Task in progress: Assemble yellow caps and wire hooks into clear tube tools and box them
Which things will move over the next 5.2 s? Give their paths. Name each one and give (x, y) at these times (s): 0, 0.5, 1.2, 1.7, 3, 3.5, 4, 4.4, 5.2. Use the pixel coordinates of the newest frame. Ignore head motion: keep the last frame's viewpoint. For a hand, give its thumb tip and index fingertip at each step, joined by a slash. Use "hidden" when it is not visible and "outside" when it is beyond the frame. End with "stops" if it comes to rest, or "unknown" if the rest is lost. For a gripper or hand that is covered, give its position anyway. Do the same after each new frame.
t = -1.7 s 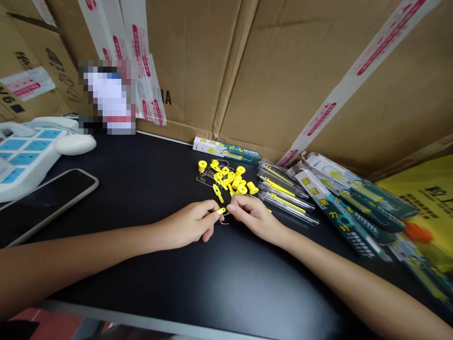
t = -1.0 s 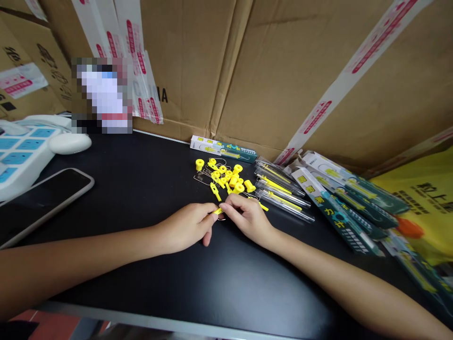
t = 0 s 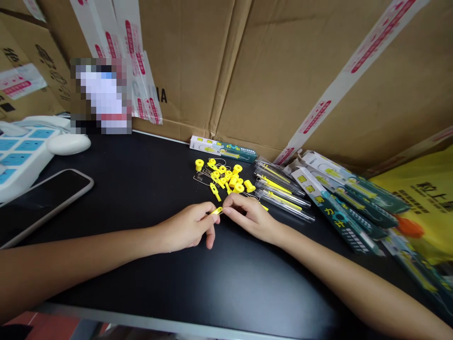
yellow scale rod with spring and cap: (214, 212) (214, 211) (215, 213) (213, 213) (215, 217) (216, 212) (204, 202) (207, 186) (188, 172)
metal wire hook: (222, 213) (222, 214) hidden hidden hidden hidden hidden (227, 219) (191, 207)
left hand: (218, 217)/(215, 225) (218, 215)/(216, 224) (218, 215)/(221, 227) (217, 216)/(214, 230) (217, 219)/(223, 223) (218, 213)/(225, 206) (204, 165)/(217, 175) (214, 182)/(214, 180) (197, 161)/(196, 176)
right hand: (222, 210)/(226, 216) (223, 215)/(228, 217) (221, 211)/(232, 214) (217, 210)/(228, 214) (217, 213)/(229, 217) (220, 210)/(225, 209) (228, 201)/(230, 209) (222, 210)/(230, 220) (216, 220)/(208, 213)

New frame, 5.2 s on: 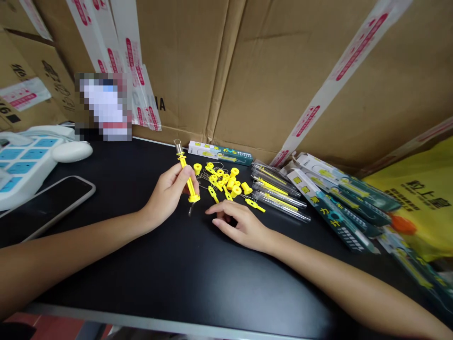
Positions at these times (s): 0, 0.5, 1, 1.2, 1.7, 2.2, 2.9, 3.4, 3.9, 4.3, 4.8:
yellow scale rod with spring and cap: (187, 176) (198, 189) (201, 198) (200, 198) (203, 202) (187, 173) (200, 192) (204, 195) (200, 205) (202, 202) (198, 210)
metal wire hook: (190, 210) (188, 219) (185, 227) (188, 224) (195, 215) (202, 206) (209, 221) (211, 223) (189, 240) (189, 241) (182, 240)
flat yellow slotted piece: (255, 205) (255, 205) (255, 205) (255, 205) (255, 205) (255, 205) (255, 205) (255, 205) (247, 193) (232, 191) (233, 203)
left hand: (195, 166)/(195, 180) (207, 183)/(211, 186) (210, 190)/(212, 197) (208, 188)/(211, 197) (212, 194)/(214, 202) (189, 160)/(195, 163) (207, 186)/(210, 186) (211, 194)/(213, 190) (212, 198)/(207, 208) (210, 197)/(217, 200) (214, 208)/(211, 208)
right hand: (215, 222)/(207, 215) (215, 221)/(207, 218) (228, 204)/(222, 204) (254, 173)/(249, 175) (249, 182)/(249, 179) (253, 181)/(254, 180) (250, 186)/(247, 184) (253, 196)/(252, 194) (251, 196)/(253, 201) (230, 195)/(236, 200) (226, 203)/(231, 206)

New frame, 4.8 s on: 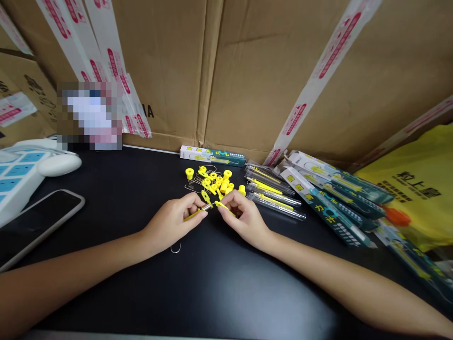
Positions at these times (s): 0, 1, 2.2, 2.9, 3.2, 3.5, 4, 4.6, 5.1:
yellow scale rod with spring and cap: (191, 216) (188, 221) (175, 245) (175, 246) (175, 247) (176, 247) (185, 232) (171, 244) (167, 244)
metal wire hook: (176, 248) (175, 258) (179, 261) (179, 261) (180, 262) (180, 262) (180, 261) (170, 259) (165, 263)
flat yellow slotted piece: (224, 208) (221, 211) (218, 211) (219, 212) (221, 216) (221, 218) (214, 209) (219, 215) (220, 211)
left hand: (206, 213)/(204, 213) (209, 209)/(203, 222) (210, 209)/(201, 219) (209, 209)/(201, 218) (209, 211)/(201, 218) (211, 211)/(203, 219) (208, 205)/(206, 215) (212, 211)/(206, 222) (207, 209)/(201, 225)
right hand: (219, 208)/(224, 210) (217, 214)/(218, 217) (217, 215)/(223, 219) (216, 214)/(223, 217) (217, 217)/(221, 220) (216, 216)/(219, 222) (212, 216)/(216, 212) (211, 220)/(226, 221) (213, 214)/(224, 217)

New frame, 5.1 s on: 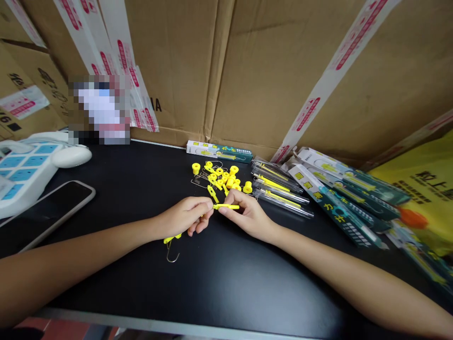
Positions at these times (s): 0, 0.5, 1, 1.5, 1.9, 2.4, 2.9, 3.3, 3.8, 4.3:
yellow scale rod with spring and cap: (174, 236) (177, 237) (176, 236) (188, 224) (187, 223) (188, 220) (185, 222) (178, 227) (172, 236) (170, 238)
metal wire hook: (171, 254) (177, 252) (176, 252) (156, 259) (163, 257) (168, 264) (165, 265) (161, 266) stops
flat yellow slotted piece: (226, 206) (228, 204) (227, 204) (224, 196) (224, 196) (211, 186) (204, 183) (208, 185) (219, 195) (221, 196)
clear plastic tube: (285, 204) (285, 204) (285, 204) (285, 204) (285, 204) (285, 204) (285, 204) (274, 196) (268, 161) (246, 173)
left hand: (213, 204)/(207, 219) (218, 206)/(213, 214) (217, 202)/(208, 216) (217, 202)/(211, 218) (214, 199)/(216, 208) (208, 196)/(211, 196) (209, 190)/(207, 200) (209, 192)/(205, 203) (216, 204)/(208, 214) (208, 205)/(210, 203)
right hand: (219, 208)/(230, 212) (223, 205)/(232, 211) (219, 206)/(230, 210) (225, 198)/(223, 197) (246, 180)/(244, 178) (243, 184)/(236, 183) (275, 190)/(281, 188) (275, 201)/(273, 196) (275, 152)/(275, 157) (251, 168)/(252, 171)

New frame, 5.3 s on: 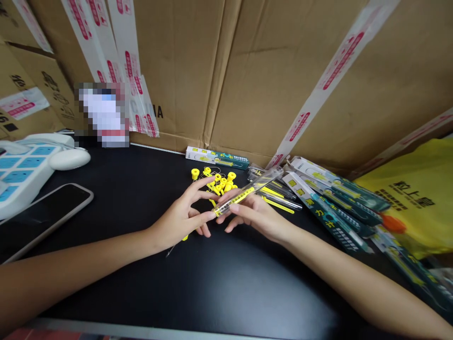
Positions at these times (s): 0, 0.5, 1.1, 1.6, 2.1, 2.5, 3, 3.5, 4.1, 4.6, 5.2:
yellow scale rod with spring and cap: (202, 222) (223, 204) (239, 193) (238, 197) (239, 203) (238, 204) (237, 204) (238, 205) (237, 209) (236, 201) (230, 204)
metal wire hook: (171, 250) (201, 231) (212, 215) hidden hidden hidden hidden hidden hidden hidden hidden
flat yellow slotted piece: (241, 196) (264, 176) (285, 162) (283, 166) (287, 170) (283, 170) (279, 171) (282, 176) (273, 182) (268, 180) (264, 183)
clear plastic tube: (249, 190) (267, 175) hidden hidden (256, 190) (250, 190) (246, 190) (249, 192) (249, 196) (250, 191) (247, 193)
left hand: (216, 214)/(213, 180) (215, 203)/(217, 204) (219, 216)/(219, 220) (220, 219)/(215, 224) (221, 220)/(213, 228) (221, 221)/(212, 229) (223, 217)/(216, 230) (221, 215)/(215, 230) (224, 221)/(220, 236) (214, 217)/(209, 225) (215, 214)/(219, 209)
right hand: (228, 207)/(221, 203) (240, 192)/(237, 187) (256, 179)/(253, 174) (247, 193)/(242, 187) (229, 218)/(224, 210) (227, 214)/(222, 209) (226, 215)/(222, 209) (226, 214)/(220, 209) (227, 220)/(219, 214) (229, 205)/(228, 202) (224, 210)/(218, 206)

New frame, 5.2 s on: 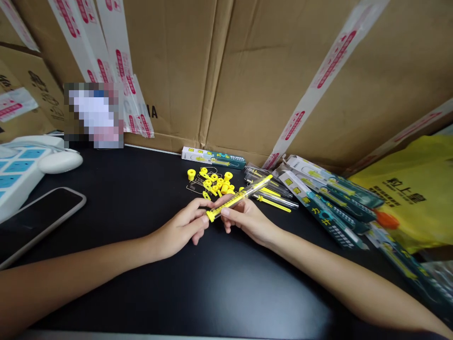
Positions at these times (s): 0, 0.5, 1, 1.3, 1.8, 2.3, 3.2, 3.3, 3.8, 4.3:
yellow scale rod with spring and cap: (226, 205) (227, 213) (198, 175) (195, 174) (201, 183) (184, 167) (192, 183) (192, 182) (195, 183) (197, 185)
flat yellow slotted piece: (260, 183) (277, 195) (241, 166) (236, 165) (245, 181) (223, 146) (238, 180) (237, 179) (238, 181) (240, 186)
clear plastic tube: (241, 196) (244, 207) (211, 172) (209, 170) (215, 181) (197, 161) (207, 181) (207, 180) (210, 182) (211, 185)
small metal wire ring: hidden hidden hidden hidden hidden hidden (250, 171) (253, 171) (254, 175) (250, 181)
left hand: (212, 216)/(215, 210) (217, 221)/(212, 231) (184, 176)/(181, 190) (180, 173)/(178, 187) (190, 181)/(178, 195) (170, 161)/(170, 184) (179, 171)/(172, 190) (179, 172)/(173, 191) (181, 172)/(175, 192) (182, 174)/(176, 193)
right hand: (220, 212)/(215, 207) (216, 225)/(212, 213) (248, 184)/(241, 182) (237, 192)/(234, 189) (244, 183)/(246, 175) (229, 195)/(225, 193) (242, 189)/(252, 186) (254, 180)/(264, 178) (254, 183)/(259, 181) (249, 189)/(251, 184)

